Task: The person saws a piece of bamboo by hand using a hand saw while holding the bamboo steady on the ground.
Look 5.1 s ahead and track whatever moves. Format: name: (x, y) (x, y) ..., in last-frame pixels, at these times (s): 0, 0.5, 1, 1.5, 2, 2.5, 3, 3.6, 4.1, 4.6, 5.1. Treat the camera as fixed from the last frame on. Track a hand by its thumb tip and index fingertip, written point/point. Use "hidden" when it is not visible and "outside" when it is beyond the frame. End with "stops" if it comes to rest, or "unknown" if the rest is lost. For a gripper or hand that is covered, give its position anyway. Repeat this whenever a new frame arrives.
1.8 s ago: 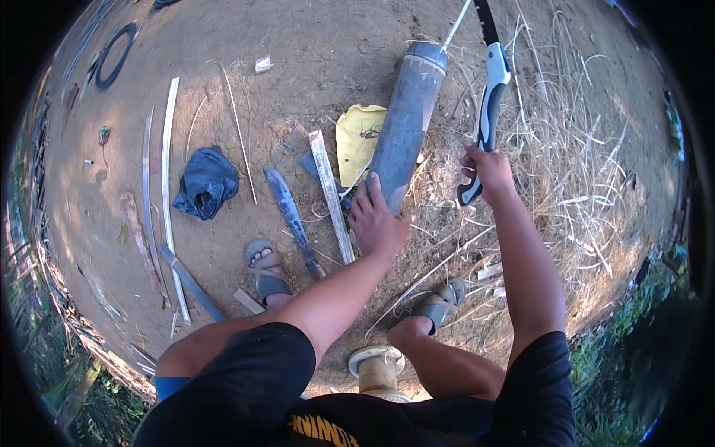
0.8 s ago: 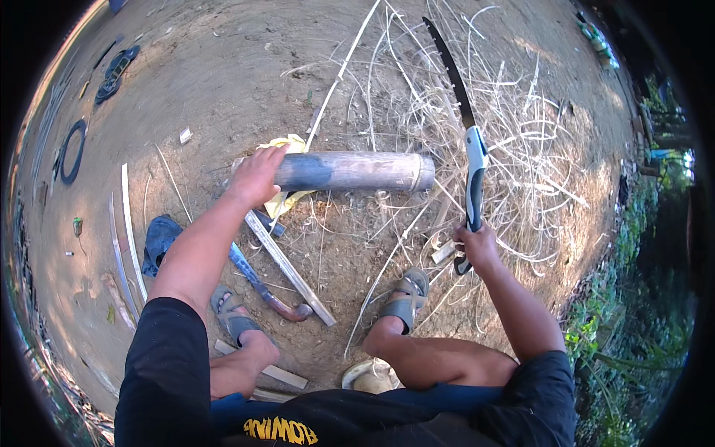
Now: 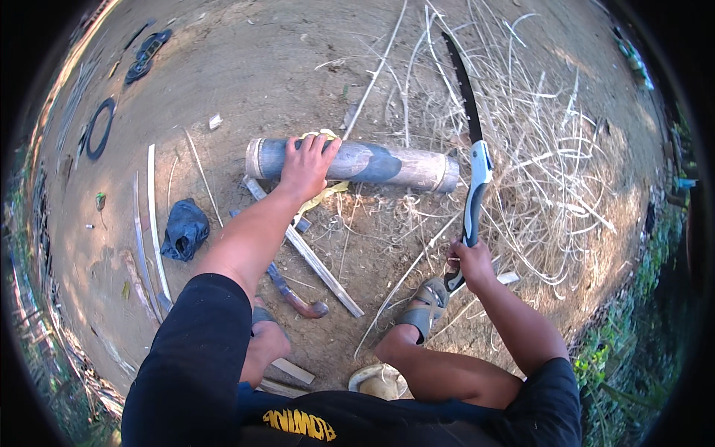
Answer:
folding hand saw: (480, 159) (454, 156) (436, 163) (408, 184) (398, 200) (400, 201) (400, 180) (411, 202) (395, 222) (387, 225) (396, 224)
thick bamboo section: (352, 163) (335, 149) (329, 146) (322, 145) (324, 149) (320, 147) (324, 147) (320, 147) stops
left hand: (322, 179)/(337, 140) (314, 167)/(317, 134) (314, 159)/(319, 125) (340, 152)/(326, 119) (388, 138)/(371, 131) (389, 132)/(369, 129) (389, 135)/(369, 133) (379, 133)/(363, 120) (373, 134)/(358, 124) stops
right hand: (452, 238)/(456, 244) (432, 243)/(436, 247) (405, 245)/(411, 250) (391, 262)/(401, 266) (381, 271)/(394, 272) (385, 274)/(395, 278) (391, 260)/(400, 259) (386, 282)/(396, 279) (377, 296)/(388, 298) (370, 296)/(381, 299) (384, 294)/(393, 293)

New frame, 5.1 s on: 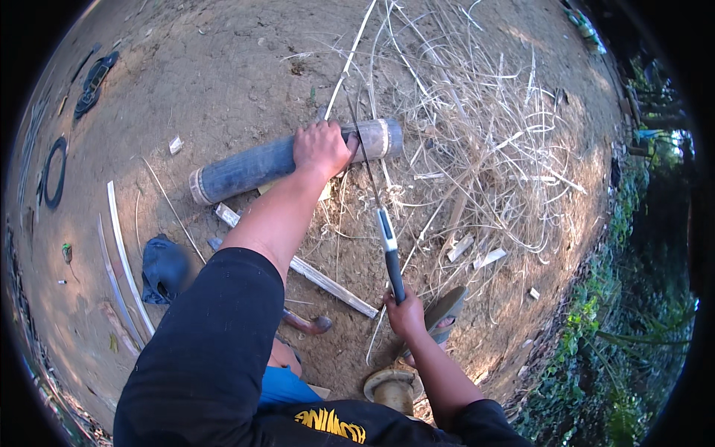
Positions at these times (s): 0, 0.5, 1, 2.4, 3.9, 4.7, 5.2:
folding hand saw: (384, 223) (387, 234) (388, 238) (386, 194) (380, 177) (387, 160) (391, 196)
left hand: (352, 135)/(331, 131) (354, 139)/(333, 135) (353, 138)/(334, 133) (352, 136)/(338, 135) (340, 170)/(327, 139) (351, 161)/(339, 132) (342, 169)/(330, 139)
right hand: (385, 295)/(393, 292) (389, 299)/(394, 297) (390, 301)/(395, 300) (389, 279)/(393, 274) (380, 261)/(387, 265) (388, 251)/(394, 253) (389, 284)/(398, 288)

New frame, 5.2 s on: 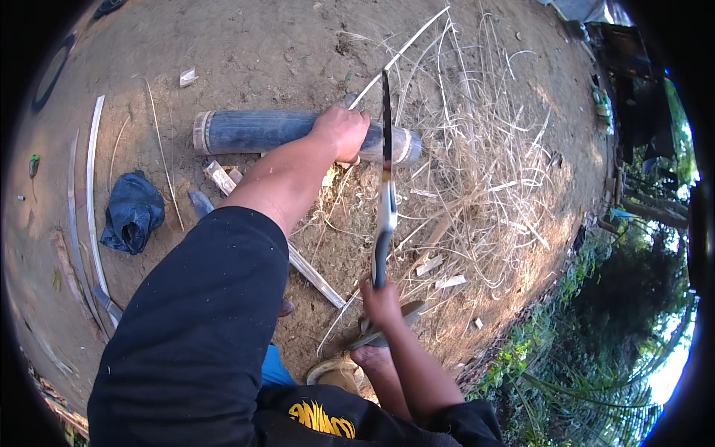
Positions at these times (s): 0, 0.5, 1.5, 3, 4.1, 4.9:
folding hand saw: (388, 199) (385, 259) (404, 163) (389, 243) (390, 190) (387, 247)
thick bamboo section: (307, 133) (309, 132) (323, 133) (310, 132) stops
left hand: (355, 160)/(353, 126) (358, 152)/(357, 117) (373, 158)/(372, 123) (358, 162)/(357, 129) (362, 157)/(360, 122) (359, 158)/(356, 123)
right hand: (363, 282)/(368, 288) (364, 321)/(370, 318) (379, 245)/(383, 250) (364, 320)/(369, 318) (367, 279)/(371, 281) (361, 302)/(367, 303)

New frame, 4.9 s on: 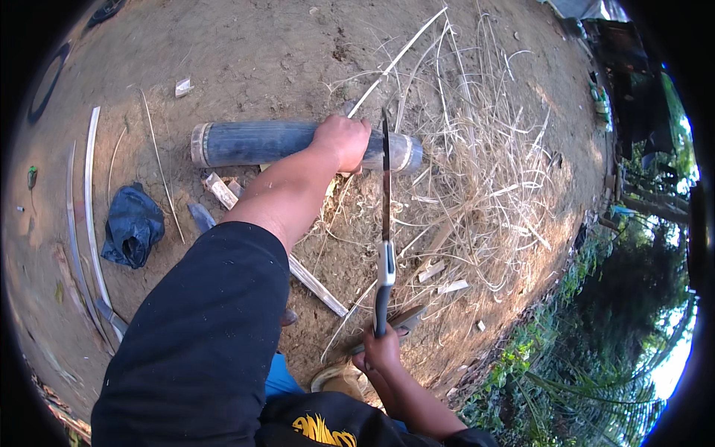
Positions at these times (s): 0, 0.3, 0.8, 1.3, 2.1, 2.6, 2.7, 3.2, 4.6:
folding hand saw: (387, 253) (387, 232) (386, 255) (389, 188) (388, 198) (398, 167) (387, 221) (381, 240) (395, 193)
right hand: (362, 308)/(368, 309) (367, 299)/(372, 304) (364, 316)/(369, 318) (373, 273)/(376, 278) (369, 277)/(375, 283) (374, 261)/(376, 266) (368, 303)/(373, 302) (370, 300)/(375, 300) (369, 290)/(370, 283)

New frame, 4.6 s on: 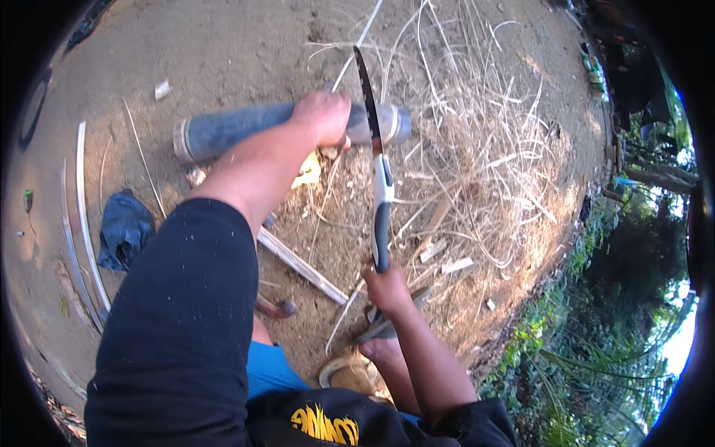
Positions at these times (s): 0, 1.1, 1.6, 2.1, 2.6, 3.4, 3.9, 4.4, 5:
folding hand saw: (382, 173) (365, 216) (369, 239) (370, 177) (369, 162) (368, 239) (378, 180) (372, 170) (386, 173)
thick bamboo section: (292, 125) (297, 122) (295, 123) (294, 124) (296, 125) (288, 123) (303, 124) (297, 124) (311, 127)
right hand: (364, 276)/(365, 269) (357, 290)/(367, 273) (373, 301)/(366, 302) (374, 247)/(364, 258) (368, 242)/(360, 256) (371, 286)/(365, 286) (376, 250)/(366, 264) (372, 249)/(366, 263) (381, 240)/(373, 255)

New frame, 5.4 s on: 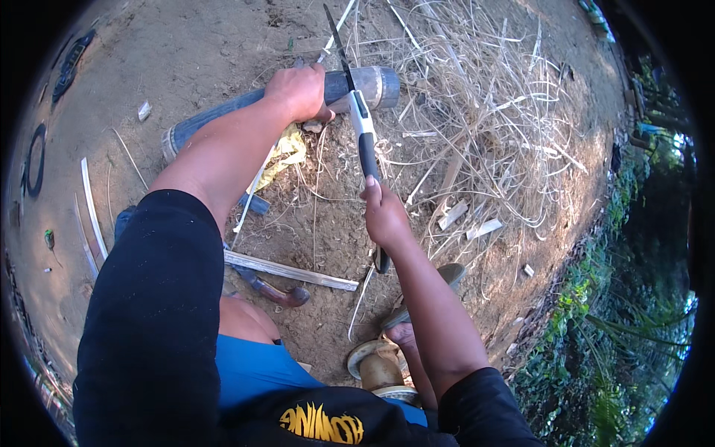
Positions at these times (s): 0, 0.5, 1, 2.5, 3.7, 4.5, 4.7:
folding hand saw: (360, 114) (361, 187) (362, 163) (375, 197) (404, 161) (370, 180) (378, 188)
thick bamboo section: (278, 106) (259, 111) (264, 111) (274, 112) (280, 116) (276, 103) (281, 103)
left hand: (325, 115)/(306, 77) (315, 117)/(296, 78) (326, 117)/(306, 78) (327, 121)/(307, 83) (315, 129)/(308, 85) (313, 125)/(301, 70) (268, 134)/(268, 71)
right hand: (371, 193)/(370, 214) (374, 249)/(373, 255) (379, 222)/(376, 236) (382, 272)/(378, 282) (386, 243)/(372, 240) (364, 255)/(353, 256) (373, 260)/(365, 270)

